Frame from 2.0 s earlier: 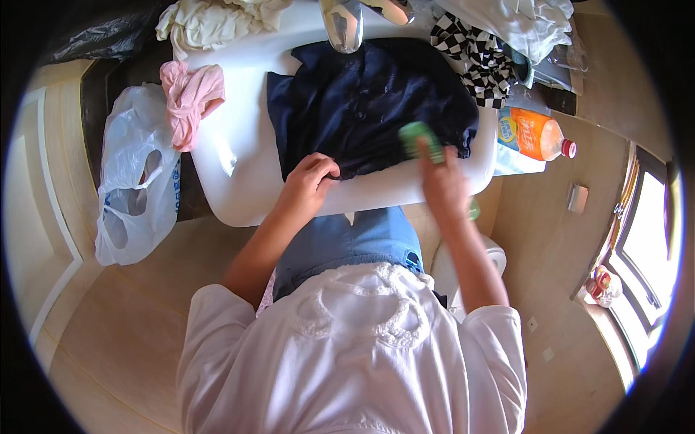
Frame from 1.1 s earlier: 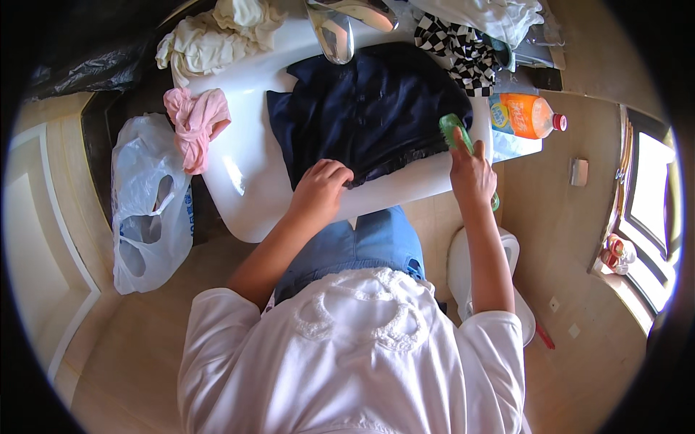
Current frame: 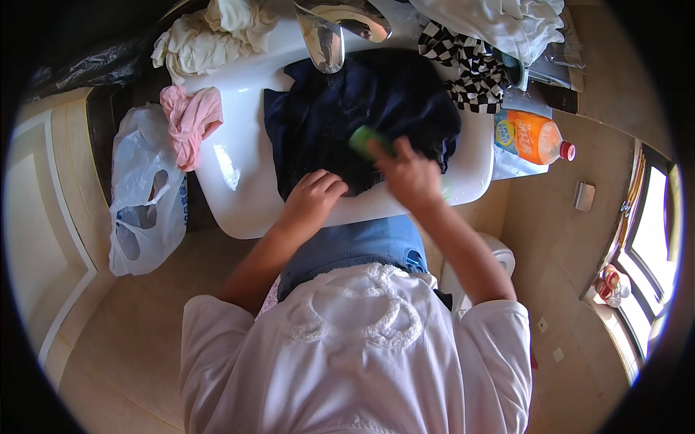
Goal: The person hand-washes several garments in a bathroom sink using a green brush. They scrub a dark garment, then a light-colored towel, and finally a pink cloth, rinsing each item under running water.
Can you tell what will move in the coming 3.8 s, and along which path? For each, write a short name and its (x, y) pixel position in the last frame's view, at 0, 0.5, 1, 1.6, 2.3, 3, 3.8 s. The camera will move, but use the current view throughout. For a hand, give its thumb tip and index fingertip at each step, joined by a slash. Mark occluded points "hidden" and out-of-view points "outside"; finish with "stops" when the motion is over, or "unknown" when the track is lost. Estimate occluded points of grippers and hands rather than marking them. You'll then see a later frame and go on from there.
green scrub brush: (378, 148) (418, 100) (383, 85) (319, 141) (336, 134) (412, 92) (453, 160)
left hand: (331, 196)/(343, 190) (328, 195)/(339, 190) (331, 191)/(336, 178) (322, 195)/(328, 184) (318, 195)/(325, 186) (318, 192)/(324, 187) (377, 168)/(377, 155)
right hand: (389, 165)/(376, 145) (420, 116)/(412, 92) (388, 102)/(375, 83) (343, 138)/(323, 127) (355, 147)/(336, 134) (412, 110)/(405, 89) (449, 178)/(459, 168)

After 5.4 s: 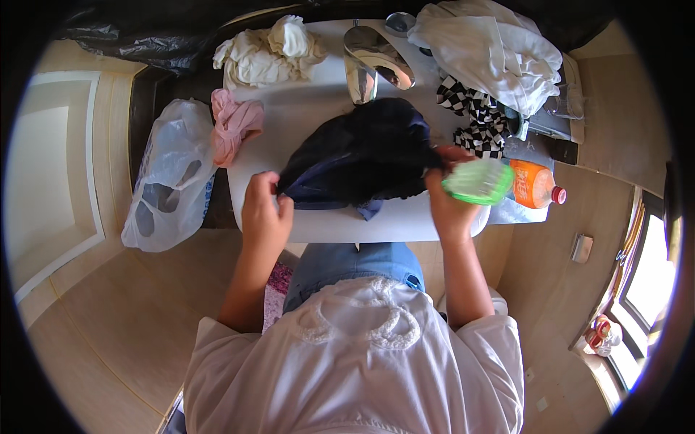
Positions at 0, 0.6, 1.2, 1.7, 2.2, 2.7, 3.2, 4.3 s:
dark navy garment: (364, 154) (367, 146) (332, 146) (367, 152) stops
green scrub brush: (476, 182) (395, 188) (503, 209) (437, 177) (445, 180) (442, 184) (387, 190) (448, 187)
left hand: (283, 199)/(275, 177) (350, 175)/(345, 159) (218, 183)/(215, 165) (342, 220)/(340, 193) (324, 224)/(335, 211) (333, 227)/(338, 218) (344, 222)/(345, 211) (346, 222)/(342, 212)
right hand: (429, 171)/(436, 155) (389, 188)/(405, 170) (459, 142)/(481, 164) (436, 193)/(451, 179) (438, 190)/(436, 163) (440, 199)/(437, 174) (389, 212)/(381, 187) (445, 200)/(444, 175)

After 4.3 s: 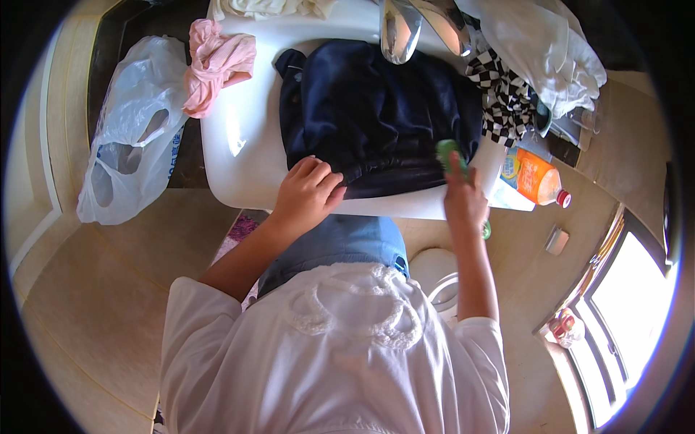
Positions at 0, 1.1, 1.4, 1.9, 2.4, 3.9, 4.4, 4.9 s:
green scrub brush: (455, 165) (351, 131) (398, 65) (367, 80) (327, 138) (426, 80) (338, 130) (330, 111)
left hand: (341, 190)/(339, 178) (355, 218)/(366, 184) (356, 210)/(366, 183) (355, 211)/(364, 183) (351, 207)/(363, 181) (349, 203)/(360, 180) stops
right hand: (449, 177)/(452, 151) (360, 155)/(346, 120) (394, 77)/(384, 59) (366, 101)/(347, 84) (339, 152)/(315, 144) (422, 93)/(413, 73) (347, 145)/(327, 132) (332, 128)/(312, 116)

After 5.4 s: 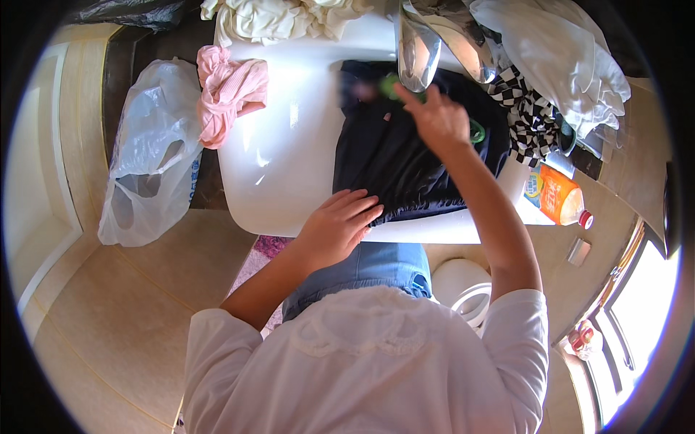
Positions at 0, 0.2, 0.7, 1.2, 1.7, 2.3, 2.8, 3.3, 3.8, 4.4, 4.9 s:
dark navy garment: (413, 146) (411, 146) (393, 147) (377, 137) (370, 141) (374, 146) (371, 136) (371, 145) (371, 144) (374, 141) (380, 139)
green scrub brush: (408, 93) (437, 107) (429, 153) (397, 171) (419, 138) (422, 101) (381, 161) (396, 132) (434, 93) (431, 143) (433, 179)
left hand: (366, 229)/(380, 209) (364, 191)/(369, 168) (302, 183)/(314, 164) (388, 212)/(396, 191) (387, 213)/(396, 196) (386, 212)/(394, 194) (387, 210)/(394, 192) (387, 211)/(396, 194) (387, 209)/(396, 191) (379, 202)/(380, 180) (362, 205)/(368, 185)
right hand: (411, 107)/(398, 87) (433, 124)/(428, 94) (428, 175)/(421, 146) (404, 188)/(383, 170) (425, 152)/(409, 134) (422, 122)/(410, 101) (391, 177)/(372, 163) (406, 144)/(390, 129) (430, 98)/(420, 79) (422, 163)/(440, 122) (439, 200)/(448, 179)

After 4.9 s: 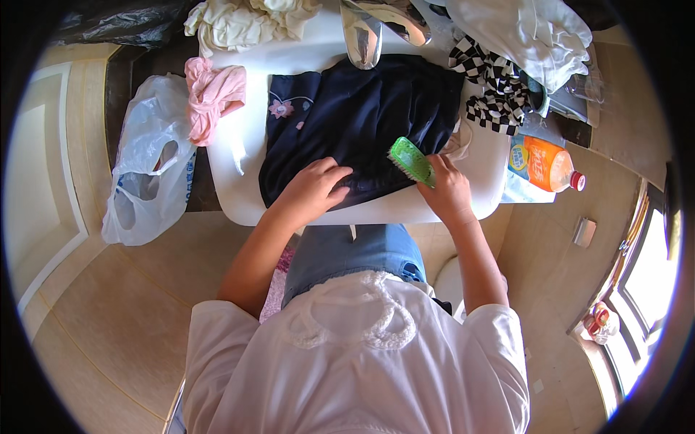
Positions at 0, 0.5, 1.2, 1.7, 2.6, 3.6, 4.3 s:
dark navy garment: (356, 128) (351, 138) (347, 136) (342, 133) (350, 130) (346, 137) (342, 137)
green scrub brush: (414, 163) (360, 218) (440, 96) (381, 133) (361, 166) (435, 101) (409, 128)
left hand: (344, 192)/(349, 172) (281, 192)/(290, 178) (348, 215)/(358, 199) stops
right hand: (422, 183)/(429, 161) (367, 237)/(368, 202) (430, 113)/(425, 93) (386, 152)/(370, 133) (370, 173)/(351, 156) (434, 117)/(426, 95) (410, 141)/(394, 121)

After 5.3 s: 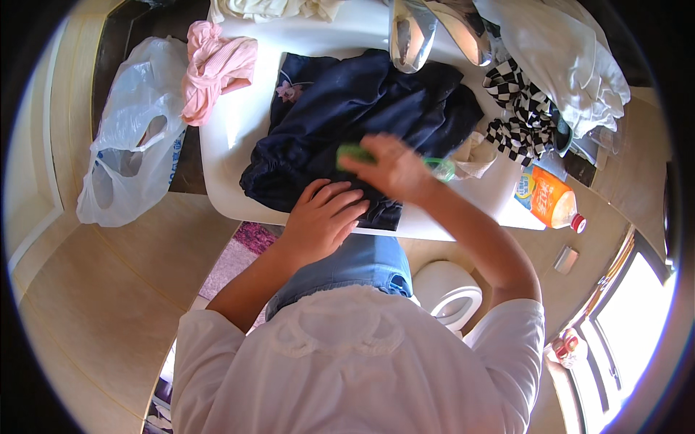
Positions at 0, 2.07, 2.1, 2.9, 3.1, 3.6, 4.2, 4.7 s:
dark navy garment: (353, 128) (363, 124) (365, 126) (408, 162) (394, 147) (385, 147) (394, 147) (397, 146)
green scrub brush: (365, 159) (453, 118) (455, 124) (465, 155) (431, 162) (401, 116) (465, 91) (452, 99)
left hand: (354, 222)/(365, 206) (381, 211)/(386, 188) (379, 207)/(386, 186) (330, 186)/(317, 157) (306, 196)/(329, 177) (350, 189)/(351, 163) (352, 191)/(355, 165) (370, 193)/(374, 163)
right hand: (362, 168)/(345, 158) (451, 129)/(453, 103) (451, 135)/(454, 108) (458, 166)/(470, 137) (430, 170)/(429, 146) (397, 128)/(387, 113) (451, 100)/(450, 82) (444, 109)/(440, 87)

